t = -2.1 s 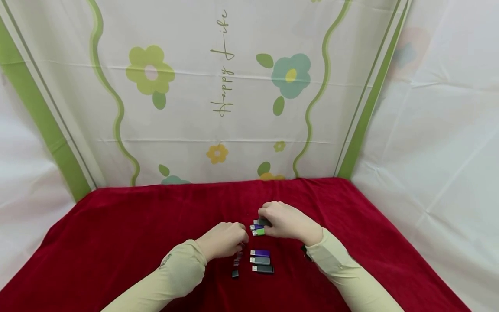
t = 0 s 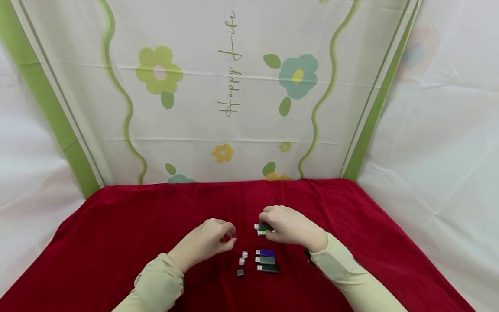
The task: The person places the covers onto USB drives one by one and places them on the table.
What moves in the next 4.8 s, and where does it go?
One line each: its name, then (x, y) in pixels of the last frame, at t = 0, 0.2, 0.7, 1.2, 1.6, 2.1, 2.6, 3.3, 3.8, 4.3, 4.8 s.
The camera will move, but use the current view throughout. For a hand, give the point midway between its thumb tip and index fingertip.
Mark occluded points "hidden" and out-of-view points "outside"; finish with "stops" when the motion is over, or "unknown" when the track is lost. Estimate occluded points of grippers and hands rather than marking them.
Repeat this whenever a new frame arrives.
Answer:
gray USB drive: (263, 226) (262, 227) (259, 230) (254, 232) (253, 232) (253, 232) (251, 230) (251, 227) stops
clear USB cap: (232, 237) (231, 235) (233, 236) (235, 236) (238, 234) (239, 234) (242, 231) (242, 228) stops
left hand: (232, 242) (231, 241) (231, 242) (234, 242) (238, 241) (240, 240) (242, 237) (241, 234) stops
right hand: (270, 232) (270, 233) (266, 235) (261, 239) (260, 239) (258, 238) (256, 234) (256, 231) (253, 228) stops

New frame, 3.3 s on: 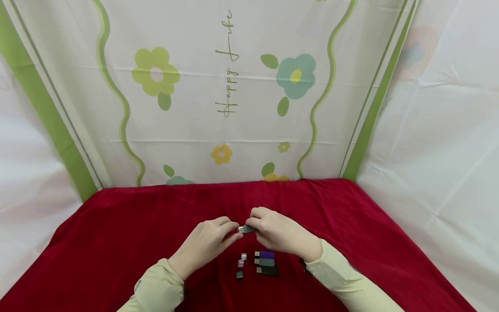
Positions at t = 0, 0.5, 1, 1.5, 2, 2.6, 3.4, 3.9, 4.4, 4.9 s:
gray USB drive: (249, 229) (247, 227) (248, 226) (247, 228) (247, 228) (246, 228) (248, 228) (248, 230) (256, 229) (266, 238)
clear USB cap: (240, 230) (240, 228) (239, 227) (240, 228) (239, 229) (239, 228) (240, 229) (241, 231) (249, 231) (261, 239)
left hand: (239, 236) (237, 235) (237, 234) (237, 235) (237, 235) (236, 235) (239, 236) (239, 238) (236, 242) (235, 247)
right hand: (254, 233) (251, 229) (250, 232) (249, 233) (249, 232) (248, 231) (251, 234) (251, 236) (260, 234) (272, 241)

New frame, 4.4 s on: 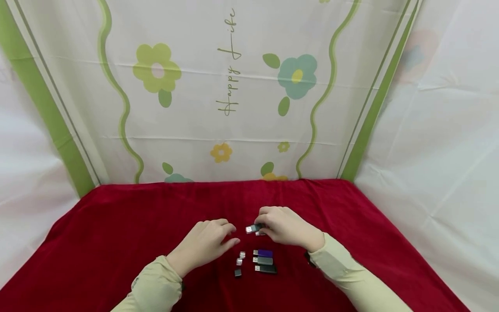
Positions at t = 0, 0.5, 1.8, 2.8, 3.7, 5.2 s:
gray USB drive: (256, 228) (266, 237) (263, 238) stops
clear USB cap: (249, 230) (261, 238) stops
left hand: (236, 241) (235, 246) (233, 249) (233, 249) stops
right hand: (259, 233) (271, 241) (271, 240) (270, 252) stops

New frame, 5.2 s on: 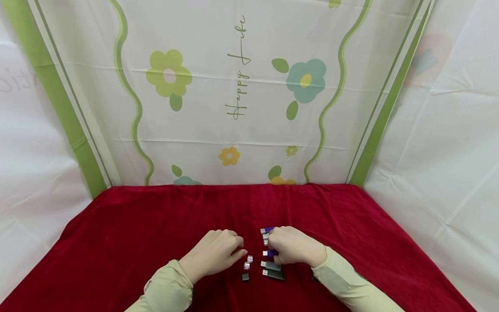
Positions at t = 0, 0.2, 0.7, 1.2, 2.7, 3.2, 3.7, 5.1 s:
purple USB drive: (271, 253) (271, 252) (270, 248) (272, 239) (272, 233) (272, 233) (271, 234) (266, 237)
clear USB cap: (250, 259) (250, 259) (250, 259) (250, 259) (250, 258) (247, 247) (244, 244) (247, 242)
left hand: (241, 255) (240, 256) (240, 258) (240, 260) (248, 264) (247, 257) (241, 252) (244, 248)
right hand: (279, 258) (279, 256) (278, 251) (278, 244) (277, 240) (278, 238) (276, 240) (268, 243)

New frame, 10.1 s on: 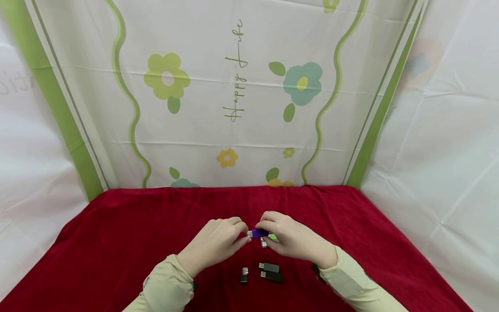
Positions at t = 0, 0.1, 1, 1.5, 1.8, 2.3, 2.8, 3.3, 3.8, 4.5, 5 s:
purple USB drive: (258, 233) (258, 233) (258, 232) (257, 232) (257, 231) (257, 237) (257, 236) (264, 234) (271, 241) (272, 248) (272, 249)
clear USB cap: (249, 234) (250, 234) (248, 233) (249, 232) (249, 231) (248, 237) (248, 236) (255, 236) (264, 242) (266, 249) (267, 250)
left hand: (246, 241) (246, 240) (246, 239) (245, 238) (245, 237) (244, 244) (244, 244) (244, 245) (246, 247) stops
right hand: (260, 239) (260, 239) (259, 240) (258, 238) (258, 238) (258, 242) (260, 242) (268, 239) (277, 243) (278, 249) (278, 249)

